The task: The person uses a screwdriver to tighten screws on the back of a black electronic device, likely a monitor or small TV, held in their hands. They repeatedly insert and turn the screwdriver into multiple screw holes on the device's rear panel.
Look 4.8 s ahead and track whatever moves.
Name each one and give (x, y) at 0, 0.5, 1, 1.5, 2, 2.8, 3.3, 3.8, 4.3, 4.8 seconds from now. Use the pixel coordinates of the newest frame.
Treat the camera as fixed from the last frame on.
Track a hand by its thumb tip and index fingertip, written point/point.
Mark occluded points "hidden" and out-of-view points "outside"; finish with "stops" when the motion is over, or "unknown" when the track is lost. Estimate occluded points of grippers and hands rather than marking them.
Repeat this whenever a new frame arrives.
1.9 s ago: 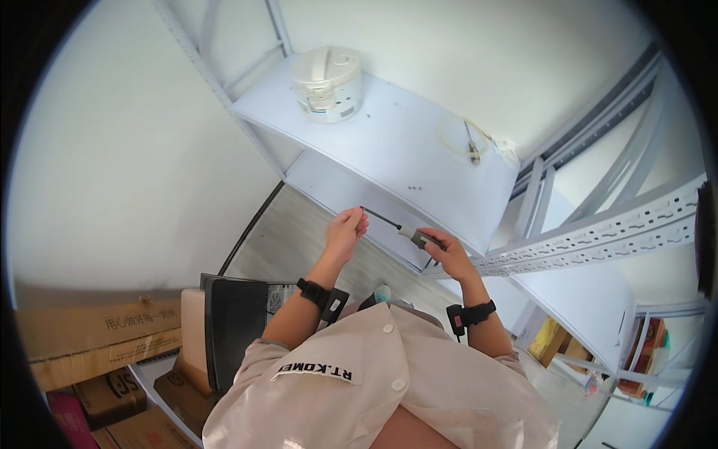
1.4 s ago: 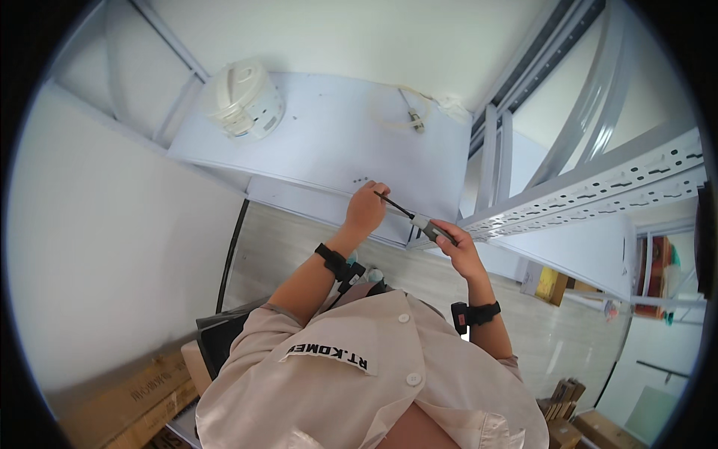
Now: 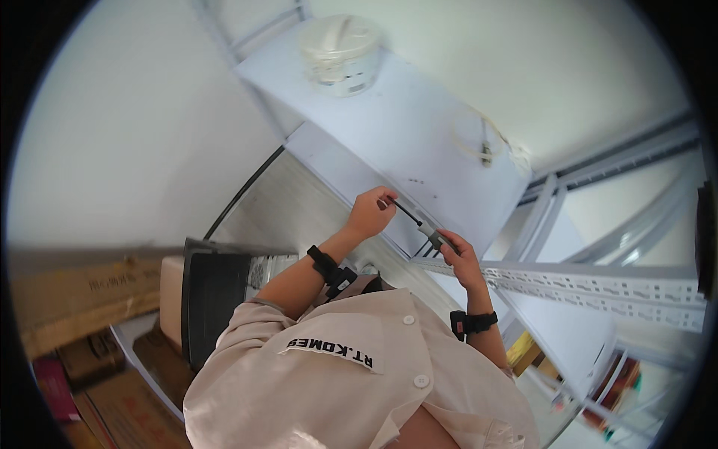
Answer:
gray-handled screwdriver: (426, 229) (320, 248) (285, 269) (285, 267) (287, 264) stops
left hand: (392, 206)/(395, 199) (284, 239)/(288, 238) (262, 260)/(261, 260) stops
right hand: (442, 247)/(439, 231) (339, 253)/(336, 245) (298, 271)/(298, 268) (296, 265)/(294, 265) (298, 262)/(294, 262) (296, 261)/(295, 263) (300, 257)/(297, 263) (301, 258)/(298, 264) (302, 259)/(297, 265) (297, 263)/(297, 258)

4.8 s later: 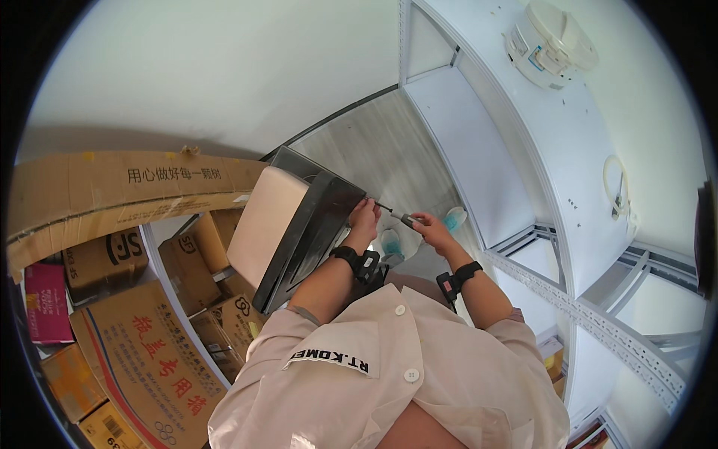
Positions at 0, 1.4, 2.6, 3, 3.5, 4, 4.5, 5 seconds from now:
gray-handled screwdriver: (401, 216) (400, 215) (401, 216) (404, 217) (434, 216) (538, 225) (589, 247) (586, 246)
small dark screw: hidden hidden hidden hidden (403, 190) (525, 176) (572, 208) (579, 226)
left hand: (371, 199)/(371, 197) (373, 197)/(370, 198) (374, 198)/(369, 198) (366, 195)/(369, 197) (399, 184)/(400, 186) (524, 169)/(522, 169) (569, 211)/(570, 208) (575, 229)/(576, 226)
right hand: (413, 222)/(411, 215) (409, 225)/(410, 214) (413, 229)/(414, 217) (417, 230)/(418, 218) (444, 231)/(447, 221) (543, 248)/(545, 241) (589, 268)/(589, 261) (587, 265)/(585, 258)

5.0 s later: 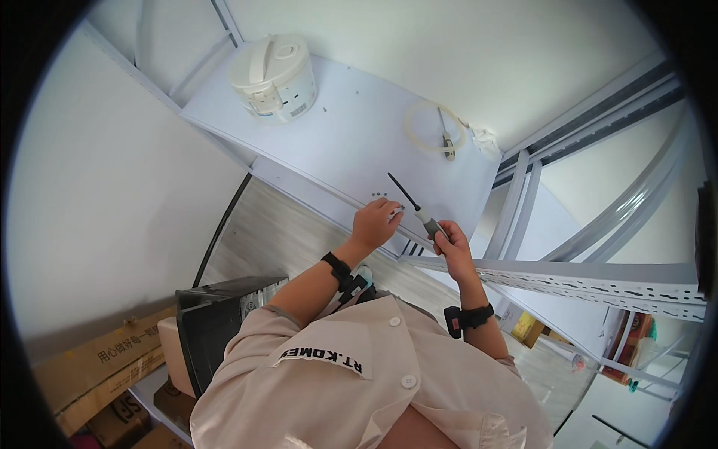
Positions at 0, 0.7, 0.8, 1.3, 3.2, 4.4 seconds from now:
gray-handled screwdriver: (424, 217) (423, 217) (423, 217) (428, 213) (449, 207) (429, 200)
left hand: (399, 213)/(398, 209) (403, 206)/(403, 204) (404, 205)/(404, 204) (409, 202)/(407, 200) (408, 214)/(408, 213) (394, 205)/(396, 195)
right hand: (437, 233)/(435, 226) (438, 234)/(435, 228) (438, 234)/(435, 228) (442, 230)/(439, 224) (459, 227)/(456, 219) (441, 219)/(440, 212)

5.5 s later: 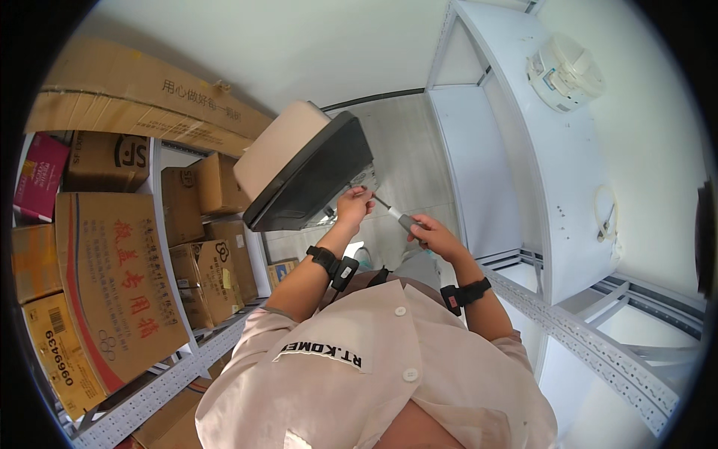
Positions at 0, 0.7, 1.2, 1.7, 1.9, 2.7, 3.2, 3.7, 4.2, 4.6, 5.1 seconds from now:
gray-handled screwdriver: (396, 213) (363, 221) (364, 219) (362, 220) (362, 218) (362, 219) (362, 221) (358, 219) stops
left hand: (370, 190)/(369, 189) (342, 200)/(341, 198) (343, 200)/(340, 198) (343, 200)/(339, 198) (344, 200)/(339, 197) (341, 200)/(341, 198) (345, 201)/(341, 200) (346, 201)/(340, 201) (343, 202)/(336, 199) stops
right hand: (413, 226)/(407, 222) (374, 233)/(371, 226) (377, 229)/(372, 226) (376, 229)/(370, 227) (377, 228)/(370, 226) (370, 238)/(371, 222) (369, 237)/(370, 222) (364, 237)/(374, 222) (364, 231)/(367, 227) stops

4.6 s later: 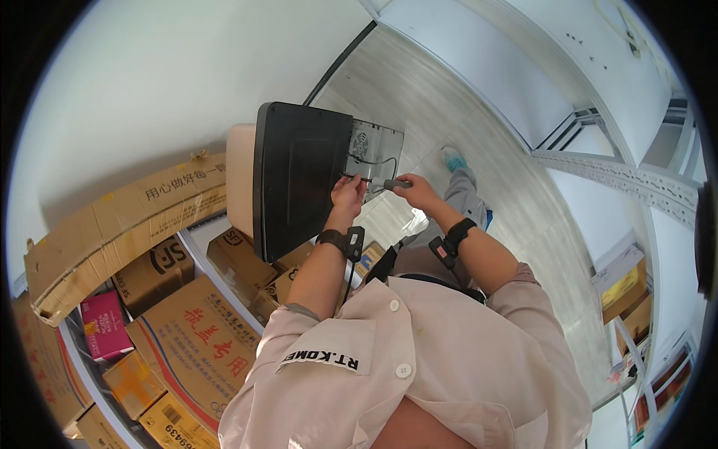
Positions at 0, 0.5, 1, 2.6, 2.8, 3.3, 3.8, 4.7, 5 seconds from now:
gray-handled screwdriver: (379, 183) (377, 184) (378, 184) (381, 182) (382, 181) (388, 182) (406, 165) (626, 111) (628, 99)
small dark screw: hidden hidden hidden hidden hidden (349, 174) (358, 156) (552, 40) (567, 44)
left hand: (358, 175)/(351, 175) (356, 175)/(349, 174) (356, 174)/(350, 172) (358, 174)/(352, 172) (357, 173)/(352, 172) (344, 172)/(351, 171) (353, 155)/(357, 154) (553, 43)/(551, 42) (573, 57)/(573, 54)
right hand: (394, 189)/(396, 182) (391, 190)/(393, 184) (392, 189)/(393, 188) (398, 190)/(398, 181) (399, 189)/(398, 180) (404, 189)/(403, 179) (429, 175)/(425, 162) (640, 140)/(640, 123) (645, 127)/(643, 110)

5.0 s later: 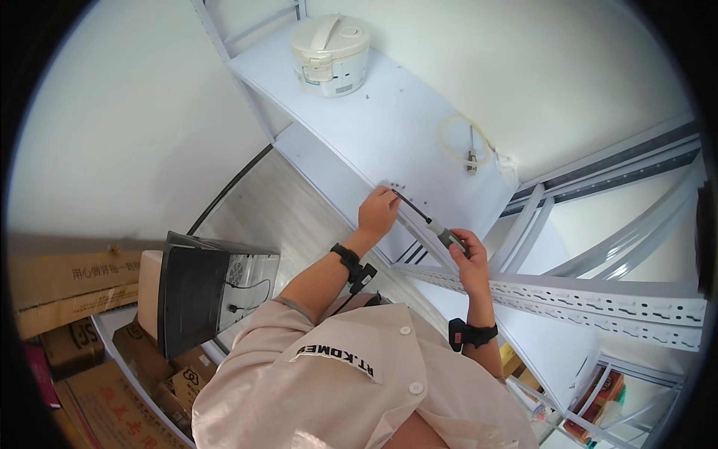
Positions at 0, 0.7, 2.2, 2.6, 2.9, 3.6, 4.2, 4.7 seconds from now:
gray-handled screwdriver: (435, 228) (417, 218) (249, 335) stops
left hand: (396, 200)/(397, 197) (392, 198)/(388, 192) (230, 330)/(227, 329) stops
right hand: (451, 246)/(452, 232) (435, 234)/(434, 222) (258, 339)/(261, 337) (257, 339)/(260, 339) stops

